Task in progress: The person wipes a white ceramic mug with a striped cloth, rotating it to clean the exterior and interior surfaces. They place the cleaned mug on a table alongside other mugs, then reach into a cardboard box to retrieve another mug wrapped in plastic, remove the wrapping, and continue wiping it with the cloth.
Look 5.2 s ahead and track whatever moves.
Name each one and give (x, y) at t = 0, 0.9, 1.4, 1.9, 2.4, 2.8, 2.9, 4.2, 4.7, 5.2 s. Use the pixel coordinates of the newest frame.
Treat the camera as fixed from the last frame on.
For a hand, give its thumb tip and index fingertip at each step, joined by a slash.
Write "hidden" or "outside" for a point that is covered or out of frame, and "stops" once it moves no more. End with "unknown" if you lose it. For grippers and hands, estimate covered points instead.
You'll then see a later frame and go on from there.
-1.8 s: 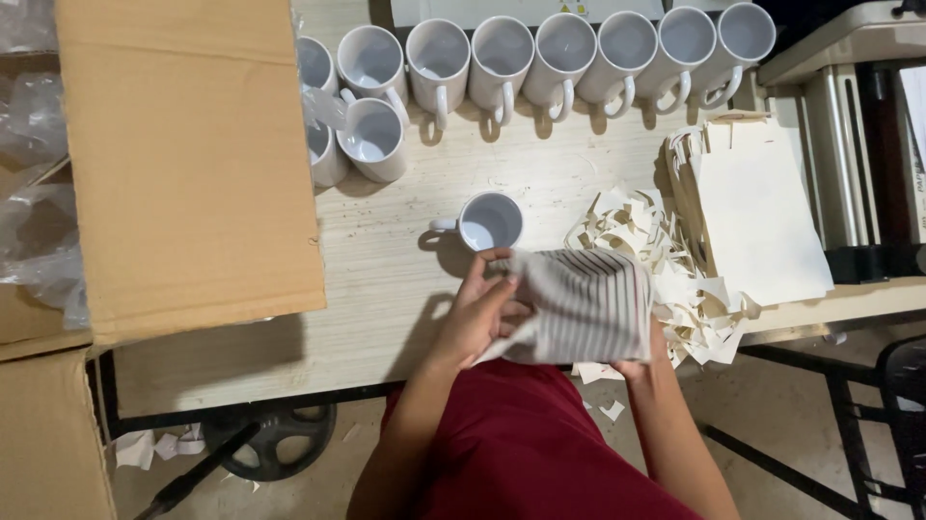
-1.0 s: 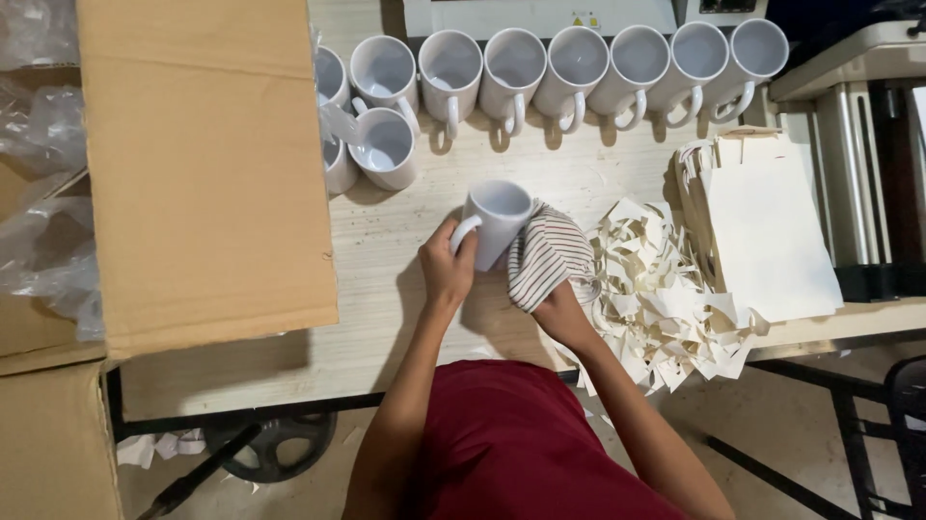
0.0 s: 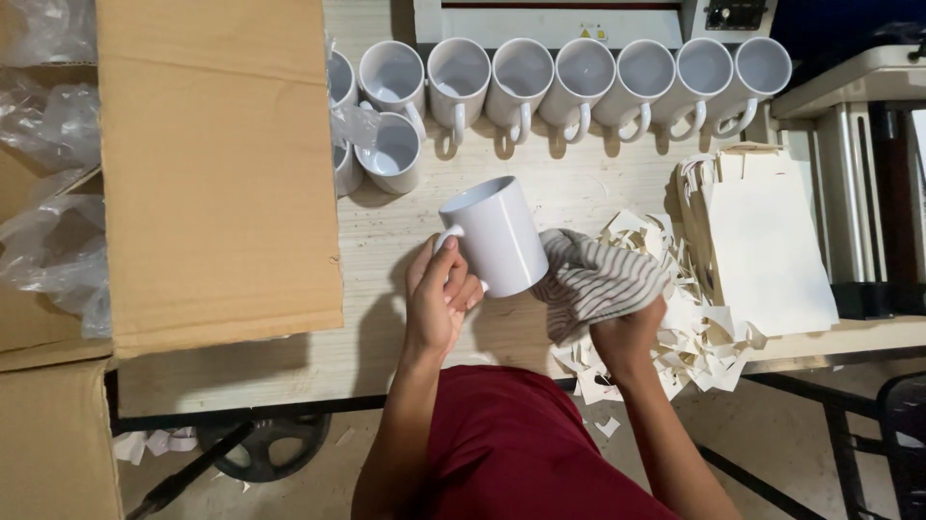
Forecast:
white ceramic mug: (495, 237) (510, 250) (516, 252) (482, 264) (501, 288) (500, 272) (502, 270) (524, 256) stops
striped cloth: (598, 280) (573, 242) (570, 270) (573, 281) (576, 288) (550, 302) (548, 303) (530, 299) (549, 298) (550, 292)
left hand: (446, 238)/(454, 266) (474, 251)/(475, 281) (475, 242)/(476, 257) (459, 244)/(477, 240) (460, 238)/(483, 249) (444, 235)/(466, 251) (451, 235)/(466, 243) (488, 261)/(471, 252) (484, 260)/(471, 255) (484, 263)/(470, 259)
right hand: (585, 288)/(591, 272) (556, 233)/(549, 216) (558, 230)/(531, 228) (572, 276)/(566, 267) (579, 277)/(570, 259) (521, 327)/(524, 284) (515, 325)/(521, 270) (522, 281)/(527, 245) (589, 261)/(553, 275) (592, 246)/(550, 239)

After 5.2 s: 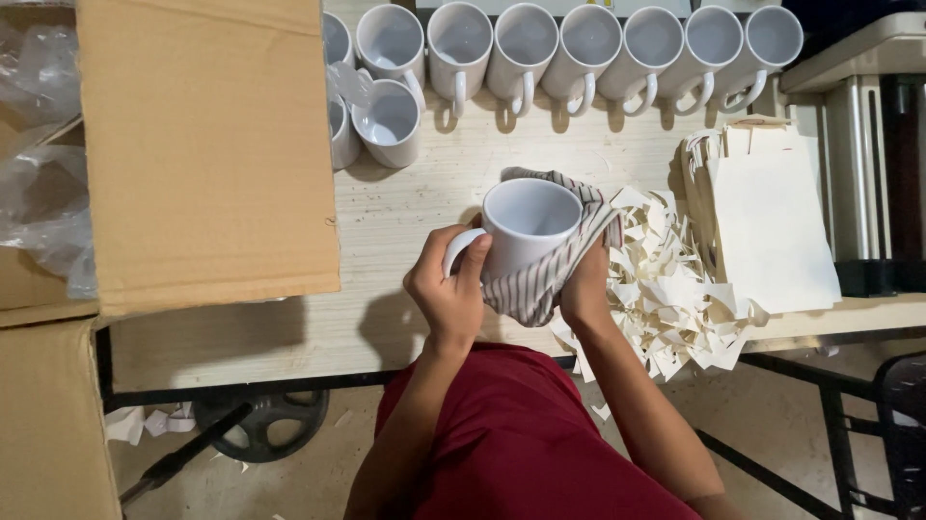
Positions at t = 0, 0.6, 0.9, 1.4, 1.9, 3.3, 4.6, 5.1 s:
white ceramic mug: (527, 228) (521, 236) (510, 252) (526, 248) (512, 248) (492, 239) (476, 248) (474, 240)
striped cloth: (553, 272) (571, 250) (564, 276) (565, 286) (546, 283) (521, 263) (531, 282) (537, 266)
left hand: (487, 236)/(472, 233) (465, 227)/(467, 231) (450, 218)/(466, 227) (470, 223)/(480, 234) (461, 209)/(445, 202) (446, 234)/(477, 217) (408, 225)/(460, 215) (403, 226)/(472, 216)
right hand: (596, 224)/(553, 218) (515, 289)/(530, 228) (518, 334)/(541, 249) (602, 234)/(554, 222) (562, 235)/(525, 230) (498, 262)/(500, 241) (496, 310)/(508, 259) (526, 291)/(520, 281)

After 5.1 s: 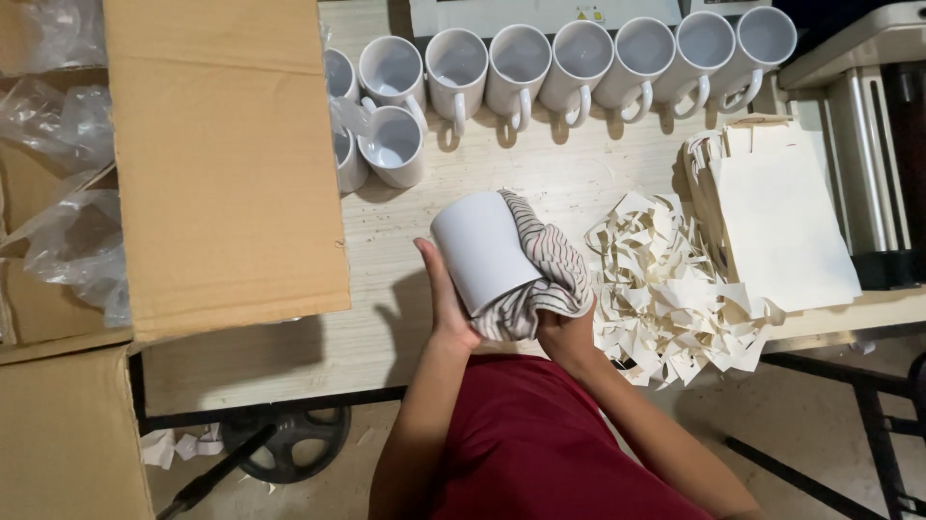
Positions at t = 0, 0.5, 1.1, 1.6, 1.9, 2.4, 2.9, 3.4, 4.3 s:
white ceramic mug: (485, 251) (491, 248) (486, 247) (480, 251) (476, 261) (467, 262) (478, 269) (477, 262) (493, 266)
striped cloth: (548, 274) (557, 272) (544, 267) (549, 267) (549, 278) (539, 285) (537, 252) (544, 265) (562, 273)
left hand: (415, 241)/(482, 228) (451, 237)/(492, 235) (440, 235)/(486, 227) (429, 237)/(478, 226) (433, 250)/(476, 233) (428, 250)/(470, 239) (458, 273)/(472, 229) (536, 306)/(454, 226) (535, 293)/(497, 237)
right hand: (539, 300)/(532, 290) (525, 297)/(525, 279) (480, 305)/(512, 241) (547, 298)/(541, 262) (548, 317)/(532, 293) (540, 345)/(526, 308) (526, 286)/(516, 240) (543, 346)/(543, 313) (544, 339)/(545, 304)

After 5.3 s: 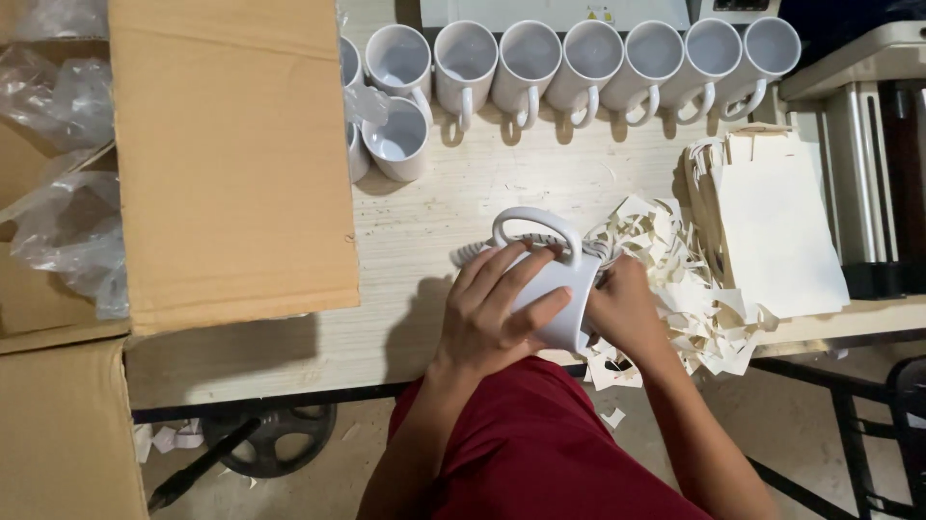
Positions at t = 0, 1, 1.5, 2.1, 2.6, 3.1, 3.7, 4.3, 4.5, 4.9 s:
white ceramic mug: (550, 289) (509, 280) (512, 274) (526, 277) (501, 242) (466, 236) (512, 251) (513, 257) (514, 260) (486, 244)
striped cloth: (590, 254) (550, 249) (573, 252) (509, 393) (545, 301) (531, 244) (544, 311) (555, 314) (511, 362) (527, 298)
left hand: (571, 321)/(561, 288) (488, 247)/(488, 226) (495, 274)/(473, 222) (511, 279)/(490, 219) (472, 240)/(464, 213) (427, 220)/(468, 213) (473, 226)/(478, 232) (489, 232)/(483, 235) (478, 230)/(482, 240) (450, 220)/(455, 217)
right hand: (570, 282)/(571, 279) (546, 290)/(544, 267) (544, 296)/(541, 260) (520, 289)/(511, 265) (527, 256)/(532, 230) (512, 326)/(531, 297) (545, 302)/(514, 303) (495, 275)/(493, 265) (521, 253)/(490, 250) (527, 306)/(510, 277)

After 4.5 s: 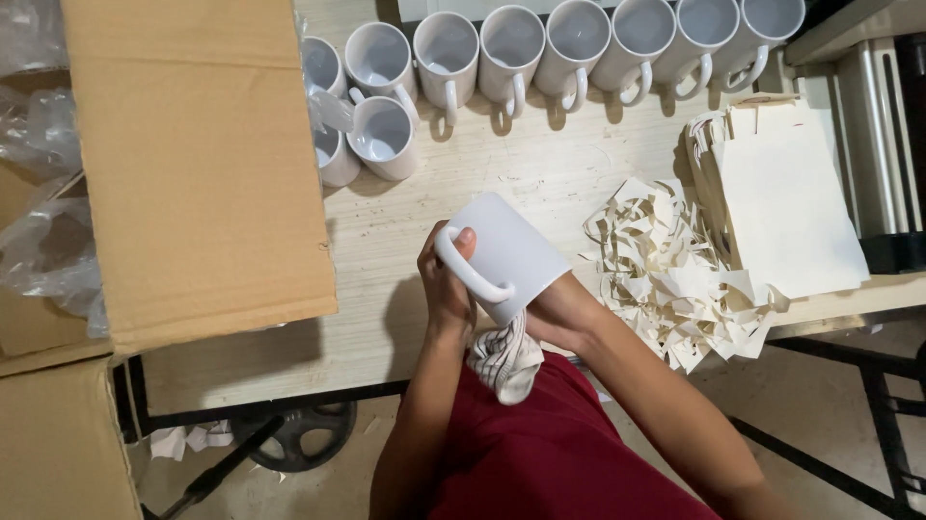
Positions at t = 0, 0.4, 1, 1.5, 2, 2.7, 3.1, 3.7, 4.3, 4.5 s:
white ceramic mug: (503, 257) (477, 242) (490, 252) (489, 260) (460, 253) (447, 250) (433, 246) (452, 248) (474, 241) (478, 245)
striped cloth: (505, 360) (520, 294) (569, 248) (495, 322) (557, 297) (478, 252) (476, 243) (503, 267) (504, 276) (510, 276)
left hand: (465, 229)/(471, 239) (437, 221)/(446, 216) (457, 226)/(461, 227) (477, 238)/(469, 232) (422, 240)/(403, 222) (471, 241)/(466, 214) (473, 248)/(413, 221) (459, 238)/(424, 225) (472, 243)/(452, 242) (484, 248)/(444, 249)
right hand: (510, 250)/(480, 248) (520, 303)/(504, 273) (475, 276)/(464, 255) (503, 295)/(495, 257) (548, 290)/(533, 273) (459, 321)/(453, 255) (487, 285)/(480, 266) (488, 296)/(493, 272) (502, 258)/(494, 250) (512, 246)/(502, 248)

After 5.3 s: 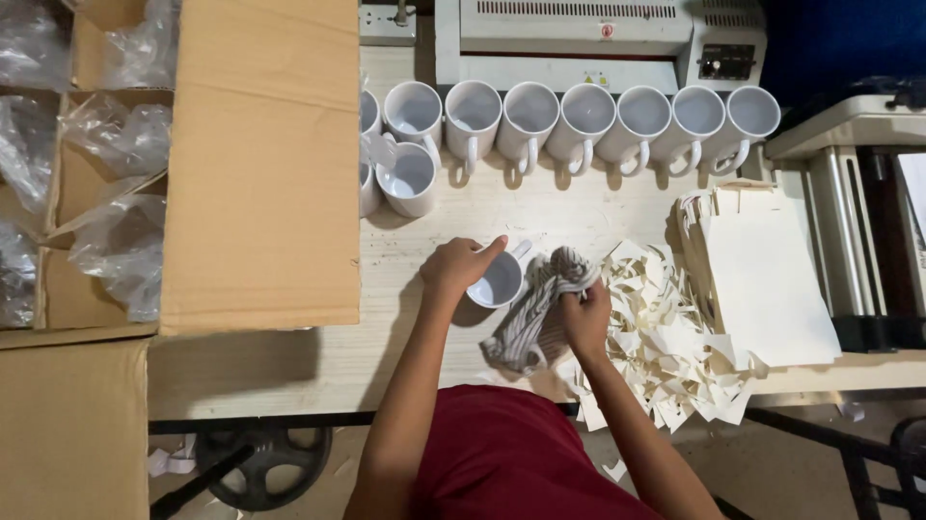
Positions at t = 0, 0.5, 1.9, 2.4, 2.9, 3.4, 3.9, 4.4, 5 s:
white ceramic mug: (495, 277) (500, 264) (512, 263) (512, 262) (514, 259) (506, 264) (527, 266) (540, 265) (526, 263)
striped cloth: (538, 306) (541, 281) (534, 299) (538, 310) (549, 279) (553, 266) (540, 294) (540, 335) (538, 304)
left hand: (507, 245)/(485, 270) (518, 295)/(489, 224) (532, 289)/(502, 223) (534, 287)/(503, 223) (534, 291)/(504, 225) (523, 299)/(467, 230) (487, 277)/(504, 238) (504, 284)/(535, 236) (492, 281)/(517, 233)
right hand: (566, 290)/(566, 270) (539, 263)/(532, 251) (537, 244)/(537, 241) (534, 246)/(538, 243) (542, 245)/(544, 239) (558, 243)/(551, 235) (519, 337)/(517, 294) (540, 295)/(512, 273) (563, 279)/(564, 255)

